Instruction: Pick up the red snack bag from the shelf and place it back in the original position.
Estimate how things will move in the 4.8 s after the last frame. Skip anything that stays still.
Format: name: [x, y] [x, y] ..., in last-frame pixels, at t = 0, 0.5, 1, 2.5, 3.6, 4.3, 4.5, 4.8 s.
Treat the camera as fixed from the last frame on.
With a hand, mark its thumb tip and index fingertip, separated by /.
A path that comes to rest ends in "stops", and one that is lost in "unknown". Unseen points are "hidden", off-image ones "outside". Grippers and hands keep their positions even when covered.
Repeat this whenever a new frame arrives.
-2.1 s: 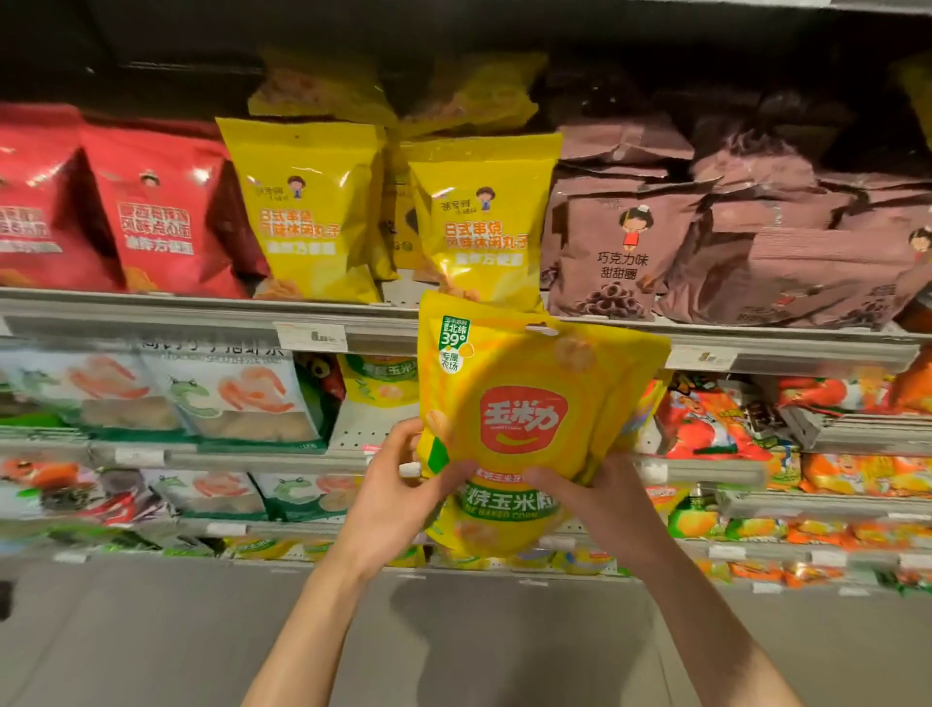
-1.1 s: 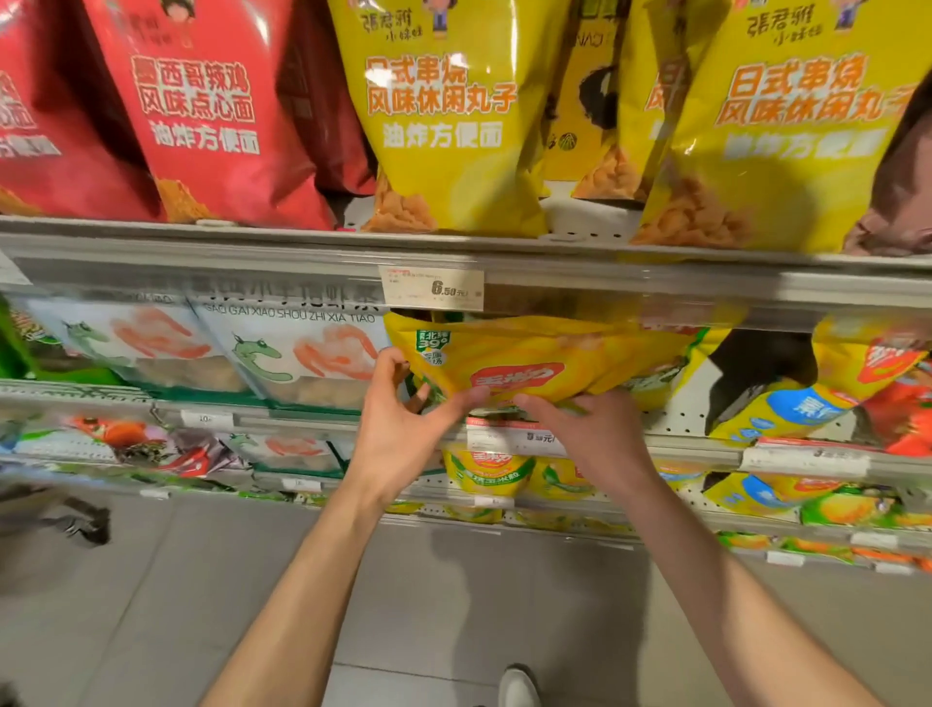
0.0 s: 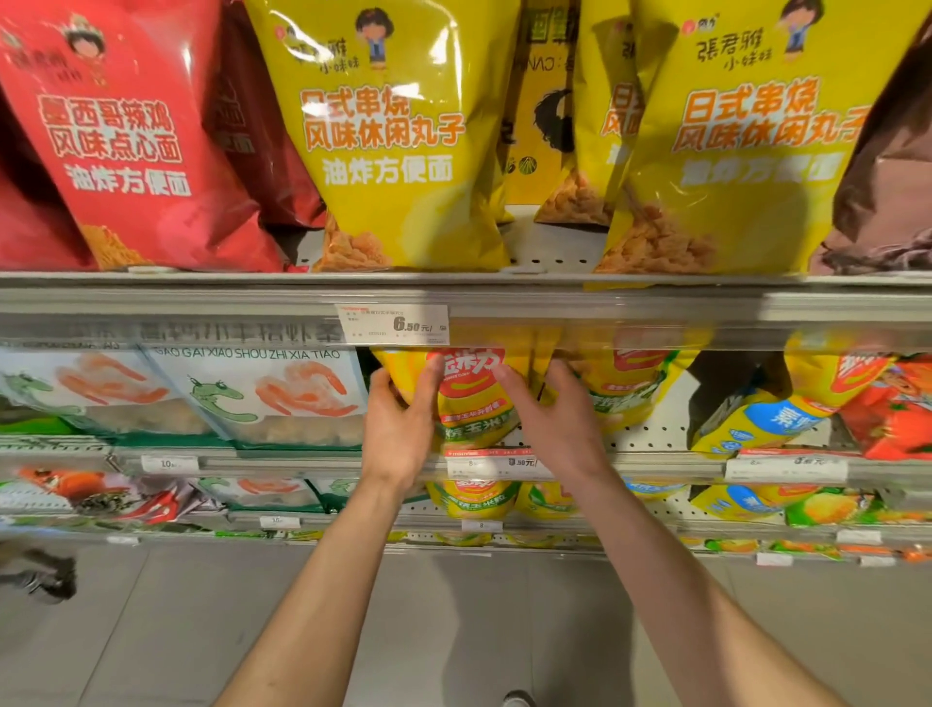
red tomato potato snack bag: [888, 415] [888, 415] [888, 415] [888, 415] [914, 431] outside outside outside
left hand: [437, 357]/[426, 367] [410, 395]/[382, 364] [375, 487]/[366, 470] outside outside/[883, 395] outside outside outside
right hand: [504, 365]/[507, 373] [511, 370]/[516, 378] [637, 470]/[633, 469] outside outside outside outside outside

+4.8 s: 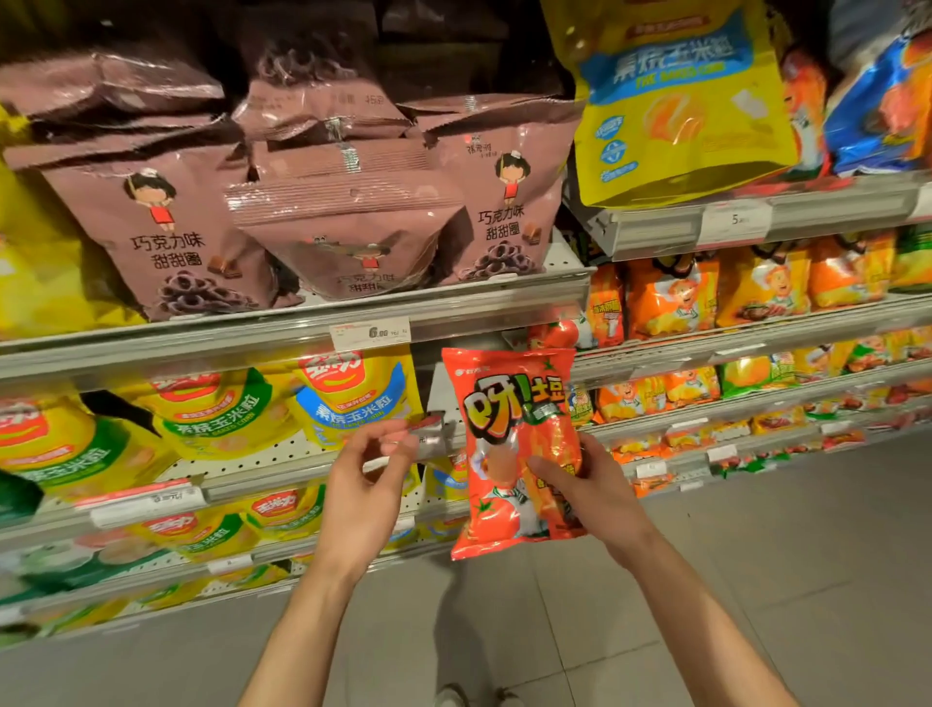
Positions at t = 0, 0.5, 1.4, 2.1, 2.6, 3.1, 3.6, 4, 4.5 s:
red tomato potato snack bag: [514, 449] [675, 429] [913, 175] [897, 151] [890, 151] [841, 160] [713, 106] [647, 114] [643, 115]
yellow corn snack pouch with blue band: [673, 90] [673, 90] [673, 90] [679, 91] [692, 83] [658, 99] [579, 121] stops
left hand: [409, 439]/[408, 427] [580, 362]/[564, 346] [746, 115]/[726, 98] [763, 54]/[599, 86] [764, 26]/[624, 48] [759, 44]/[583, 64] [657, 90]/[479, 84] [623, 108]/[504, 91] [636, 104]/[502, 94]
right hand: [529, 458]/[542, 441] [707, 446]/[714, 423] outside outside outside outside/[925, 144] [808, 59]/[793, 72] [731, 60]/[738, 66] [731, 75]/[747, 51]

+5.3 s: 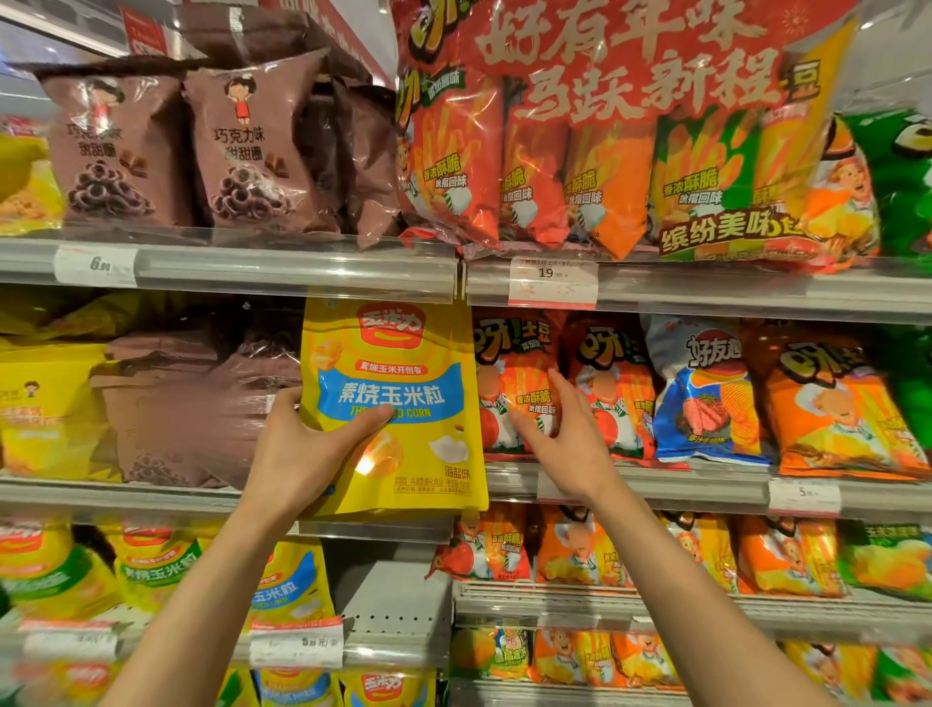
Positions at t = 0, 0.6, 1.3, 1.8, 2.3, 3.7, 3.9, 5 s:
yellow corn snack pouch with blue band: [393, 405] [415, 460] [376, 520] [326, 578] [364, 576] [373, 580] [372, 580] [367, 574]
left hand: [386, 407]/[329, 385] [401, 509]/[352, 465] [335, 574]/[317, 532] [288, 617]/[266, 596] [338, 605]/[309, 598] [352, 572]/[345, 575] [353, 567]/[348, 578] [342, 566]/[324, 555]
right hand: [513, 411]/[551, 369] [469, 485]/[467, 474] [407, 591]/[416, 542] [344, 621]/[361, 605] [382, 605]/[402, 580] [391, 577]/[406, 582] [391, 572]/[407, 584] [396, 567]/[415, 556]

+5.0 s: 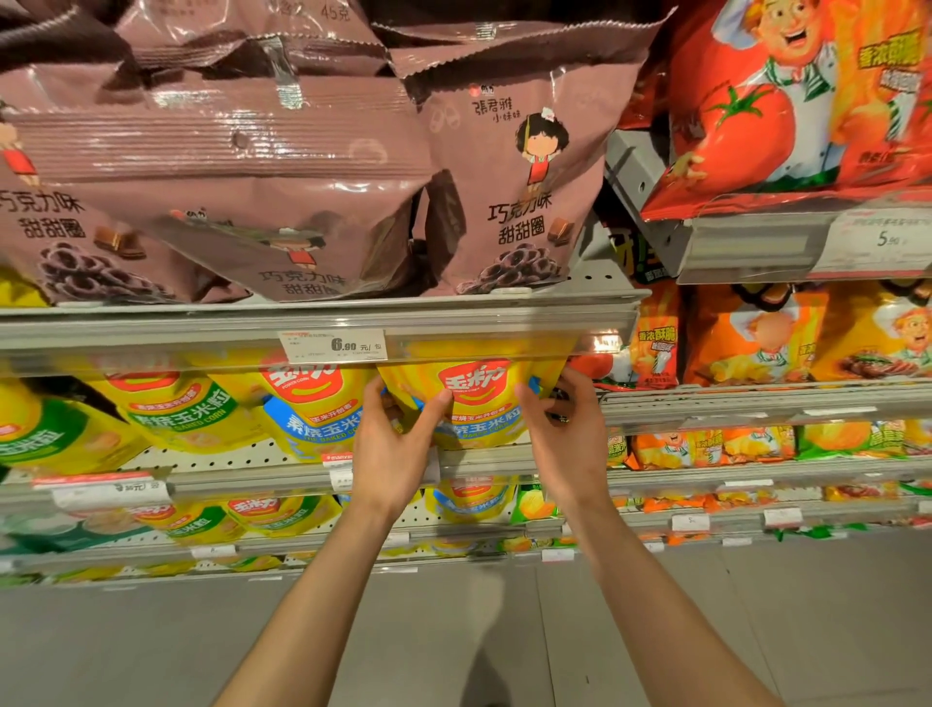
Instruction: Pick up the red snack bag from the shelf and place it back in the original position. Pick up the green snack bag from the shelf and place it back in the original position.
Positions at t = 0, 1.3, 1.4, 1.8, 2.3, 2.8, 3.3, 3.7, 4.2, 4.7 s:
left hand: [445, 392]/[410, 379] [670, 540]/[678, 504] [852, 542]/[824, 491] outside outside outside outside outside unknown
right hand: [519, 385]/[538, 369] outside outside outside outside outside outside outside unknown

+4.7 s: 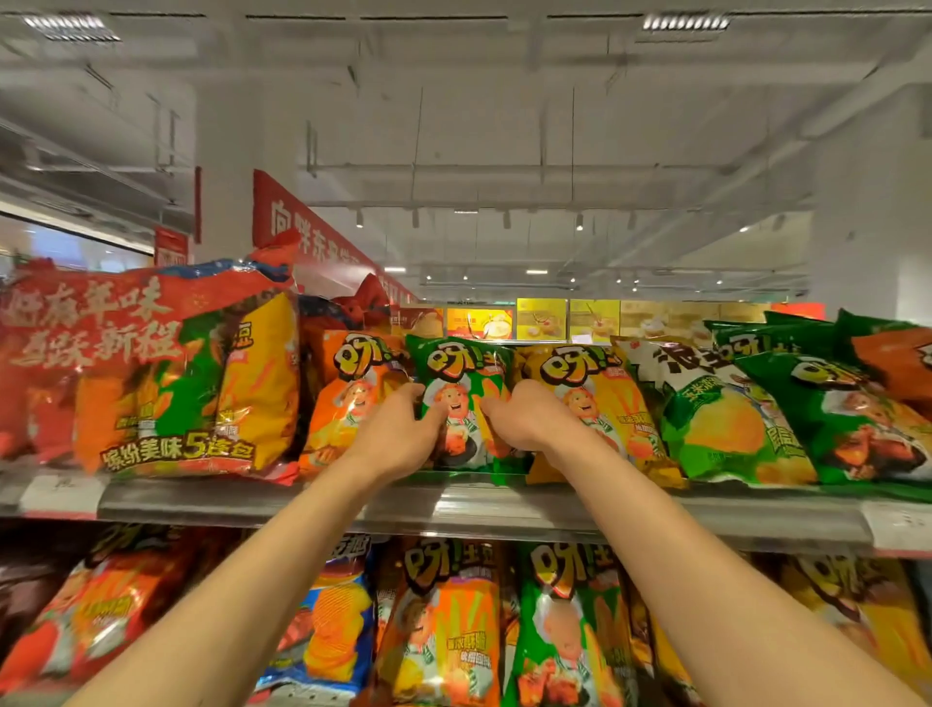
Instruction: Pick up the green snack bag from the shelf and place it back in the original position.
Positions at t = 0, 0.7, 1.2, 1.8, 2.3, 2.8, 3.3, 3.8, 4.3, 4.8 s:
green potato snack bag: [466, 405] [442, 373] [539, 440] outside outside outside outside outside outside outside
orange potato snack bag: [903, 364] [903, 364] [903, 364] [903, 364] [903, 364] [903, 364] [903, 364] [929, 410] [915, 402] [902, 367]
left hand: [445, 397]/[425, 384] [402, 371]/[382, 345] [472, 466]/[469, 431] [677, 690]/[647, 644] outside outside outside outside outside outside
right hand: [486, 394]/[501, 426] [460, 351]/[463, 365] [542, 434]/[565, 419] outside outside outside outside outside outside outside

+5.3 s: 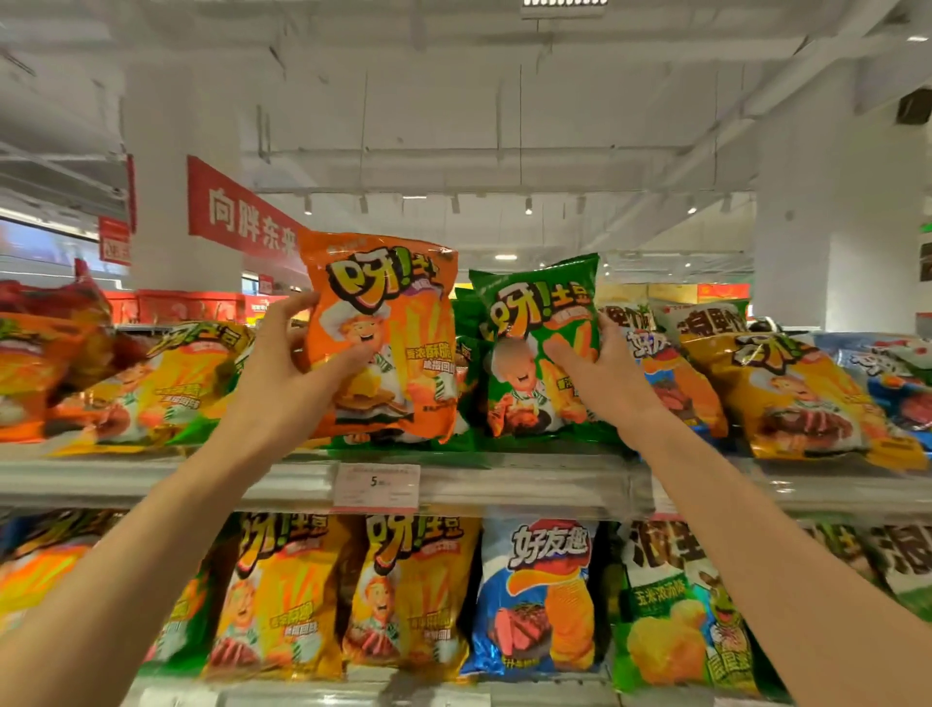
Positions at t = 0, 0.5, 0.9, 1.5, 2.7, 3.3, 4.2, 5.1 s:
orange potato snack bag: [382, 338] [408, 359] [407, 400] [303, 613] outside outside [44, 376] outside
left hand: [372, 338]/[322, 286] [392, 364]/[347, 314] [395, 424]/[340, 362] [263, 698]/[201, 605] outside outside [12, 372]/[30, 349] outside/[4, 378]
right hand: [552, 343]/[574, 321] [529, 362]/[581, 324] [593, 376]/[605, 363] [528, 629]/[518, 636] [5, 623]/[0, 633] [86, 561]/[92, 564] [111, 393]/[180, 354] [67, 395]/[132, 371]

